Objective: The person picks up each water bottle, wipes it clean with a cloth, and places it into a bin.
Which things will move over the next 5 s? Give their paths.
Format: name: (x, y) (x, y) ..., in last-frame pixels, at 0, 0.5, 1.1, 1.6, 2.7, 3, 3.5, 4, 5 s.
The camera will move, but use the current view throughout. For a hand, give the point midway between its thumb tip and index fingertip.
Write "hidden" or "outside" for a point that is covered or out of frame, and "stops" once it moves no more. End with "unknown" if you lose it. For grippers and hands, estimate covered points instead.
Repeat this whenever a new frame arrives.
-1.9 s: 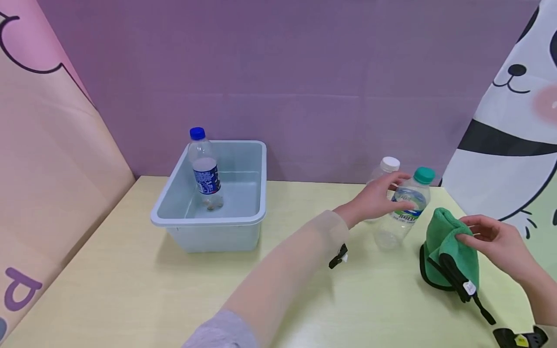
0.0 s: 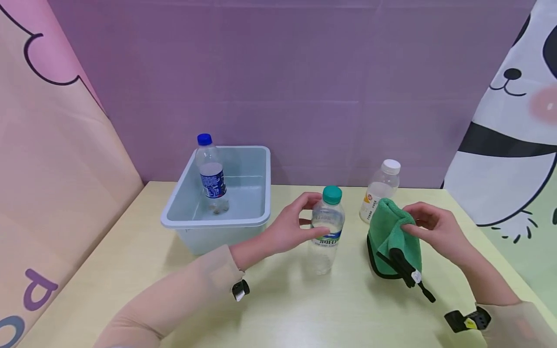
green cloth with black trim: (394, 242) (384, 241) (367, 229) (350, 233) (351, 268) (351, 267) (354, 233) (352, 233) (352, 265)
right hand: (391, 219) (380, 218) (365, 207) (338, 206) (326, 240) (327, 240) (337, 209) (335, 209) (325, 241)

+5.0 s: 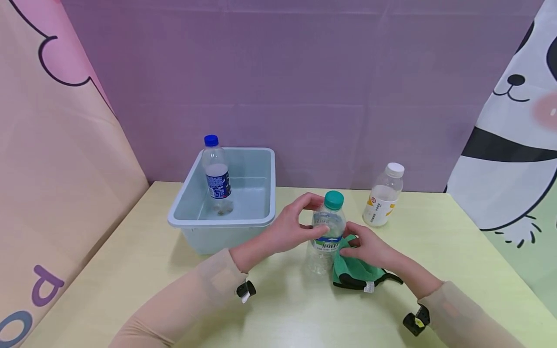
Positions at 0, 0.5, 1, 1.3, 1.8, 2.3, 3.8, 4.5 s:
green cloth with black trim: (355, 267) (355, 250) (357, 236) (353, 247) (353, 265) (355, 273) (353, 267) (355, 252)
right hand: (329, 242) (337, 223) (339, 210) (337, 219) (331, 235) (327, 247) (330, 241) (341, 234)

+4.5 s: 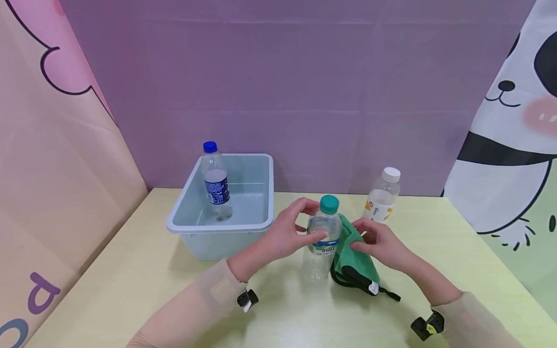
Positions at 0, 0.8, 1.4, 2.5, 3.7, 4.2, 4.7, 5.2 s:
green cloth with black trim: (353, 256) (362, 249) (361, 249) (346, 245) (345, 272) (347, 241) (342, 250) (344, 277)
left hand: (315, 219) (313, 208) (312, 216) stops
right hand: (339, 238) (352, 230) (352, 230) (335, 223) (326, 243) (334, 219) (332, 227) (324, 247)

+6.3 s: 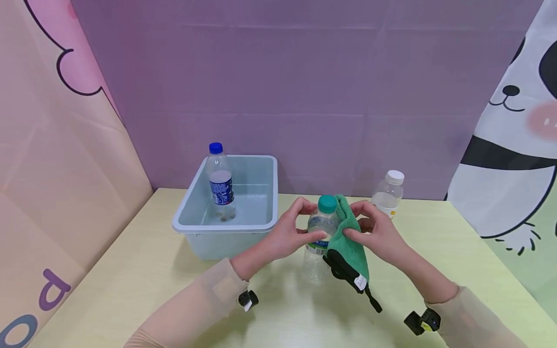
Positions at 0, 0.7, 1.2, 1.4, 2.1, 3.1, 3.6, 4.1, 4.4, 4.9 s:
green cloth with black trim: (347, 245) (342, 270) (348, 284) (347, 281) (346, 244) (348, 285) (350, 274) (353, 265) stops
right hand: (335, 221) (330, 241) (325, 254) (327, 250) (334, 221) (325, 256) (335, 248) (344, 242) (346, 241) (349, 241)

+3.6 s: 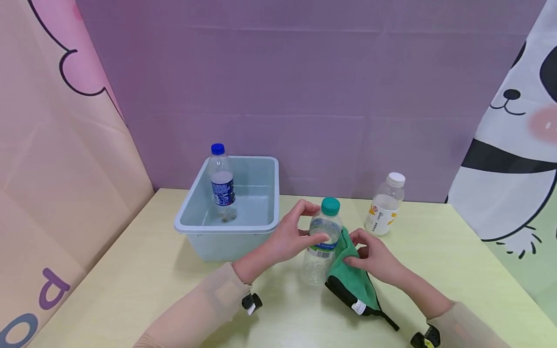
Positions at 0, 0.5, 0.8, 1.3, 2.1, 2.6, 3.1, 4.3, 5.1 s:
green cloth with black trim: (351, 276) (354, 267) (354, 266) (357, 266) (357, 265) (357, 263) (358, 262) (346, 254) (351, 282)
right hand: (336, 250) (345, 244) (347, 243) (350, 243) (350, 243) (352, 241) (352, 240) (337, 233) (328, 253)

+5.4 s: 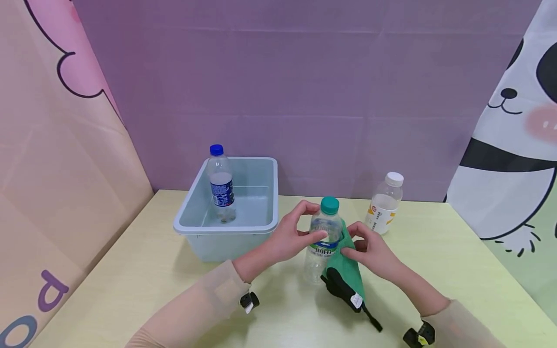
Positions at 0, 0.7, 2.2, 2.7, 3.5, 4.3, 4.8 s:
green cloth with black trim: (345, 268) (347, 246) (346, 259) (349, 245) (350, 285) (347, 254) (350, 247)
right hand: (333, 241) (336, 223) (335, 236) (337, 221) (328, 256) (335, 233) (340, 226)

